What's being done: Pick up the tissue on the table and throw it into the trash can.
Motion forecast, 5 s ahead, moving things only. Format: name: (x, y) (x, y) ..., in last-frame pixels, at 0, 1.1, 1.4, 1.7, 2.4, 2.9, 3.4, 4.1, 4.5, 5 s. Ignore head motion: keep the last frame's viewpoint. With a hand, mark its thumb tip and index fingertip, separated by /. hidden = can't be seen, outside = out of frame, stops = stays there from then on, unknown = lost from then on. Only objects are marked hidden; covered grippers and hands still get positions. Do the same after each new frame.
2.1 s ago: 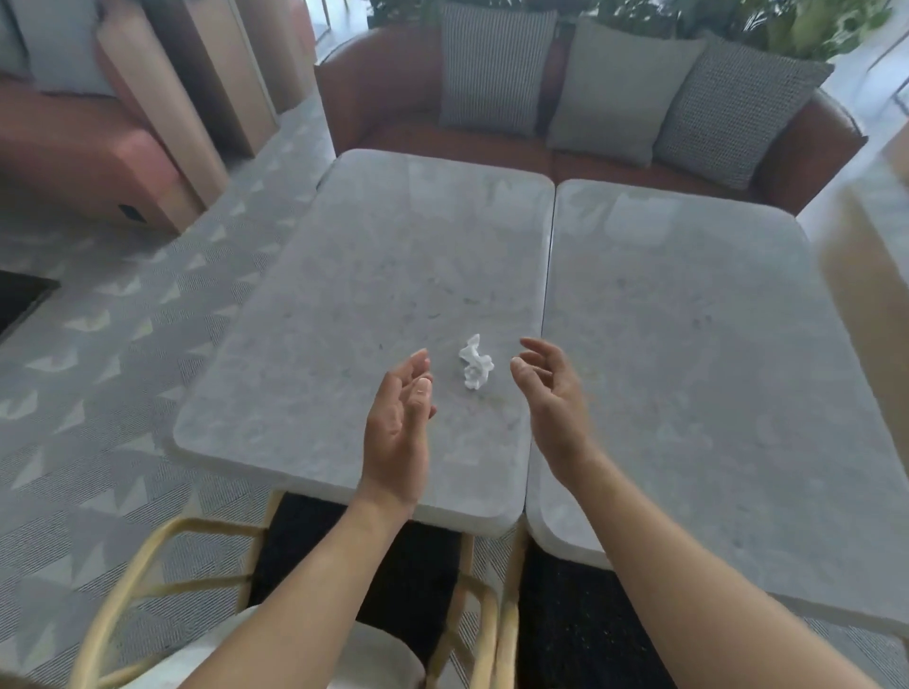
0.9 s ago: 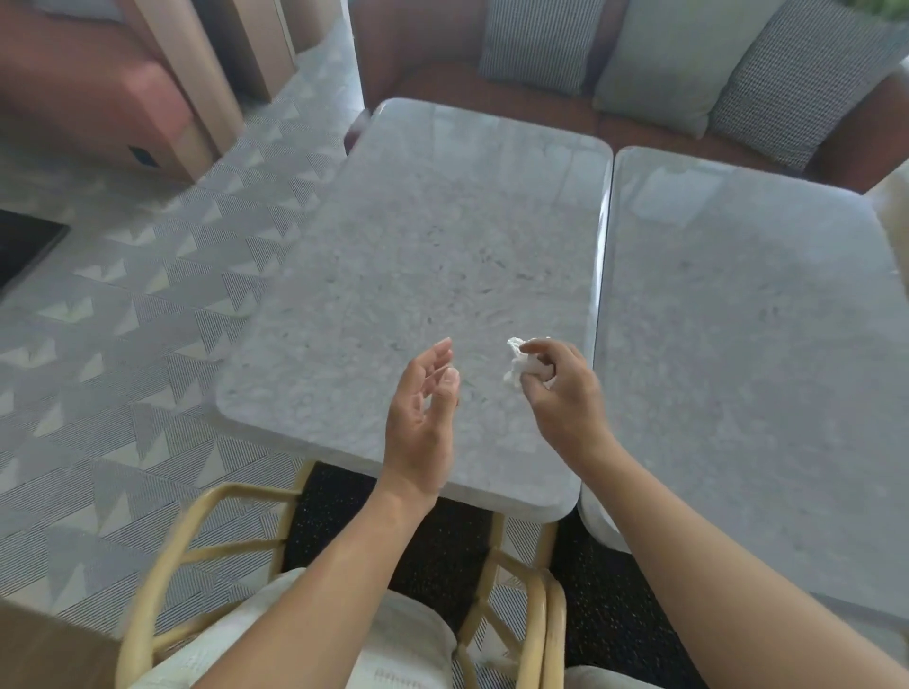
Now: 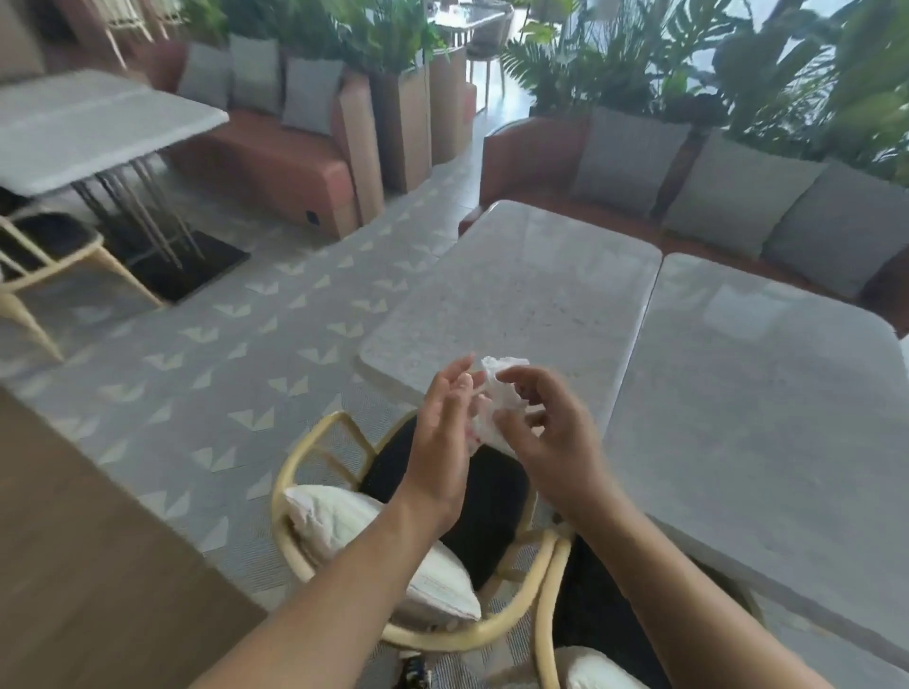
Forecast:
crumpled white tissue: (498, 393) outside hidden hidden hidden hidden hidden hidden hidden hidden

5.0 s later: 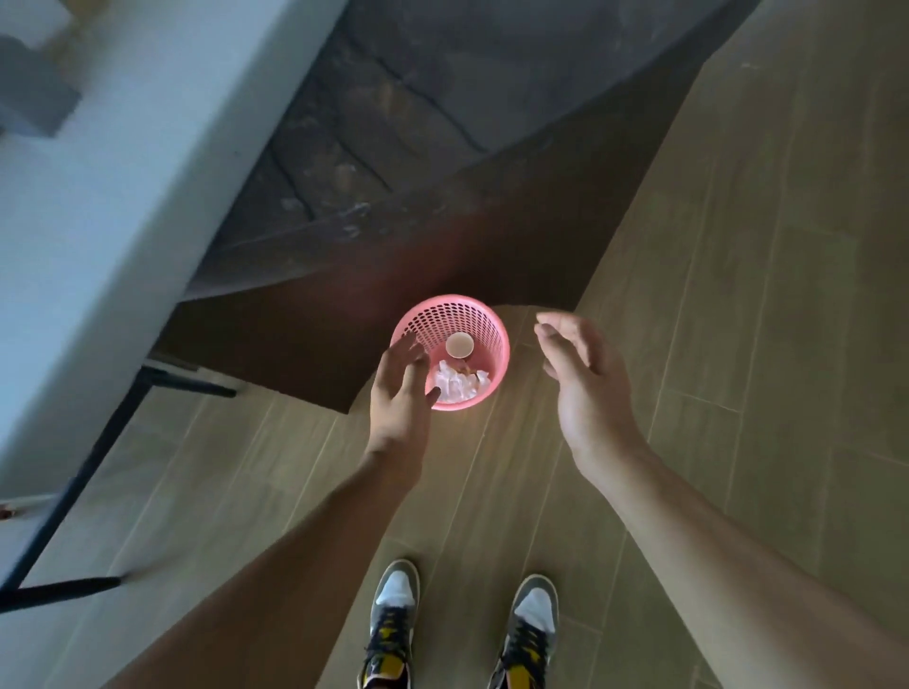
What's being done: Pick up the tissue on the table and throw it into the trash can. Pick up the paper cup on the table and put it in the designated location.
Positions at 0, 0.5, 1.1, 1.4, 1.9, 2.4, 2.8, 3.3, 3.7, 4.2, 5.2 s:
left hand: (420, 353)/(422, 335) (367, 447)/(356, 388) outside unknown
right hand: (544, 327)/(532, 317) (480, 390)/(462, 373) outside unknown

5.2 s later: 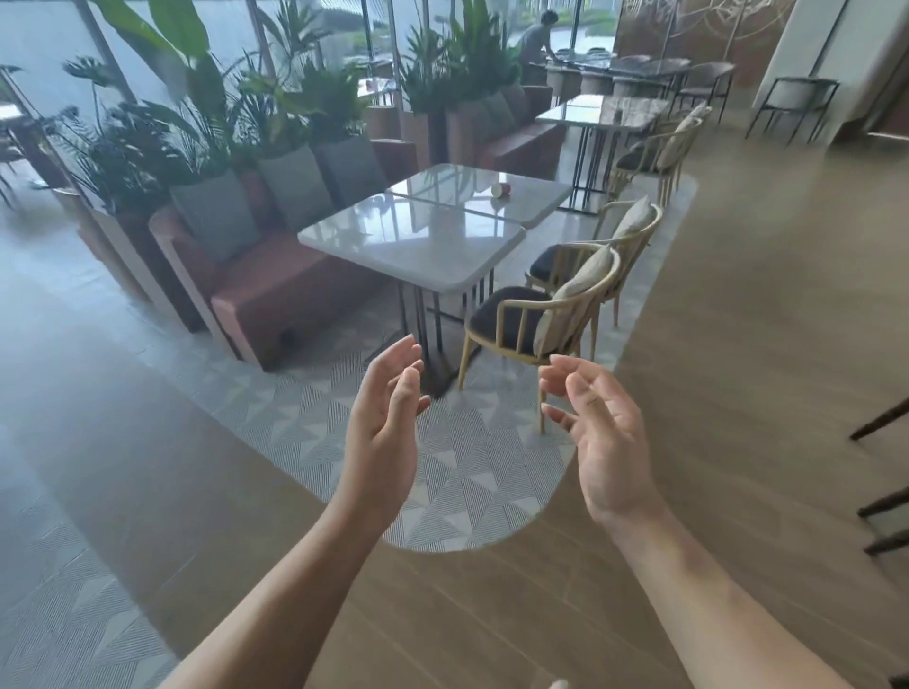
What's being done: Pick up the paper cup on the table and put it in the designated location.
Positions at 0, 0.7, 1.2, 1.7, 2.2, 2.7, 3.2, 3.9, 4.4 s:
left hand: (408, 372)/(418, 340) (624, 196)/(627, 188) (706, 160)/(709, 157) (716, 132)/(720, 129) (710, 111)/(708, 109) (659, 113)/(653, 112) (625, 108)/(617, 108) (558, 126)/(547, 131) (537, 156)/(527, 162)
right hand: (570, 377)/(547, 364) (711, 196)/(696, 194) (774, 161)/(764, 161) (771, 126)/(762, 129) (753, 98)/(740, 106) (693, 101)/(682, 104) (638, 101)/(626, 103) (543, 142)/(535, 140) (507, 191)/(495, 181)

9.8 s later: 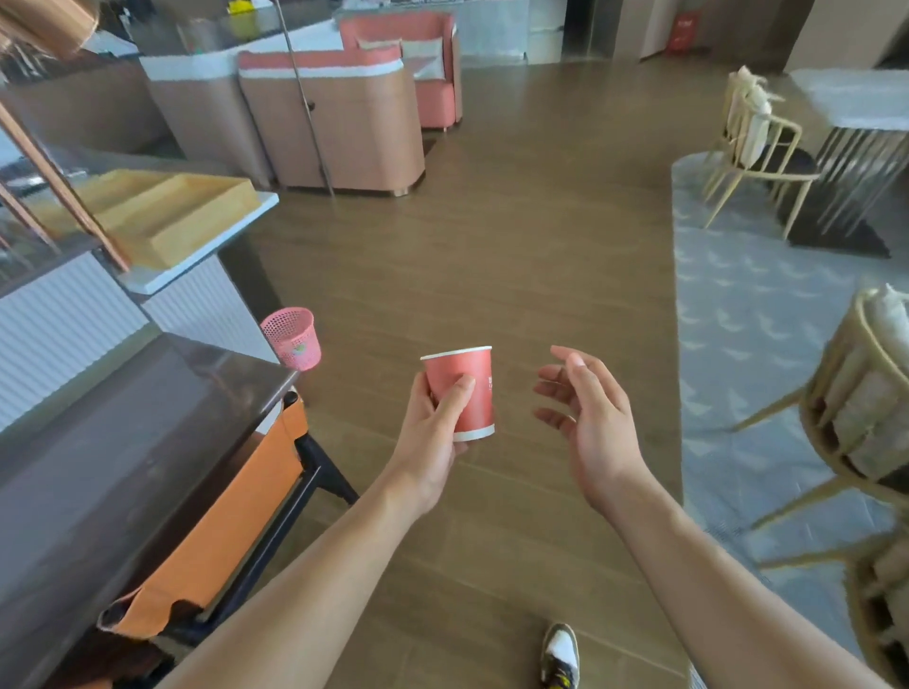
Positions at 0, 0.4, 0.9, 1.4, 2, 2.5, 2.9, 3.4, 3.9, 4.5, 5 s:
red paper cup: (460, 392) (460, 322) (382, 259) (341, 239) (340, 227) (320, 232) (320, 256) (317, 292) (326, 324) (290, 331) (290, 331)
left hand: (475, 381)/(466, 369) (484, 259)/(466, 266) (390, 192)/(376, 191) (350, 162)/(334, 163) (352, 147)/(338, 150) (321, 158)/(307, 164) (312, 189)/(301, 190) (307, 231)/(298, 237) (319, 268)/(309, 275) (305, 284)/(289, 300) (304, 260)/(290, 271)
right hand: (572, 360)/(547, 353) (542, 235)/(524, 238) (423, 167)/(413, 173) (370, 131)/(361, 136) (358, 112)/(350, 120) (318, 125)/(312, 132) (302, 157)/(296, 165) (293, 211)/(288, 218) (304, 242)/(300, 248) (298, 242)/(292, 243) (296, 225)/(290, 231)

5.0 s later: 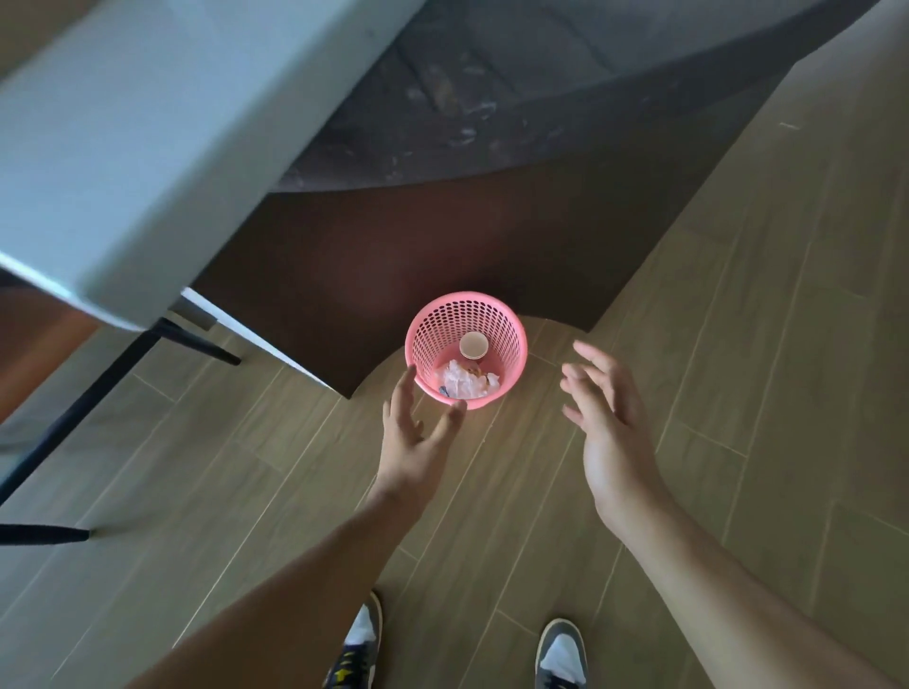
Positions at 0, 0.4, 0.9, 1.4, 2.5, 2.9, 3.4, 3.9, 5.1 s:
left hand: (460, 402)/(418, 362) (456, 400)/(429, 347) unknown
right hand: (575, 368)/(574, 339) (630, 358)/(620, 316) unknown

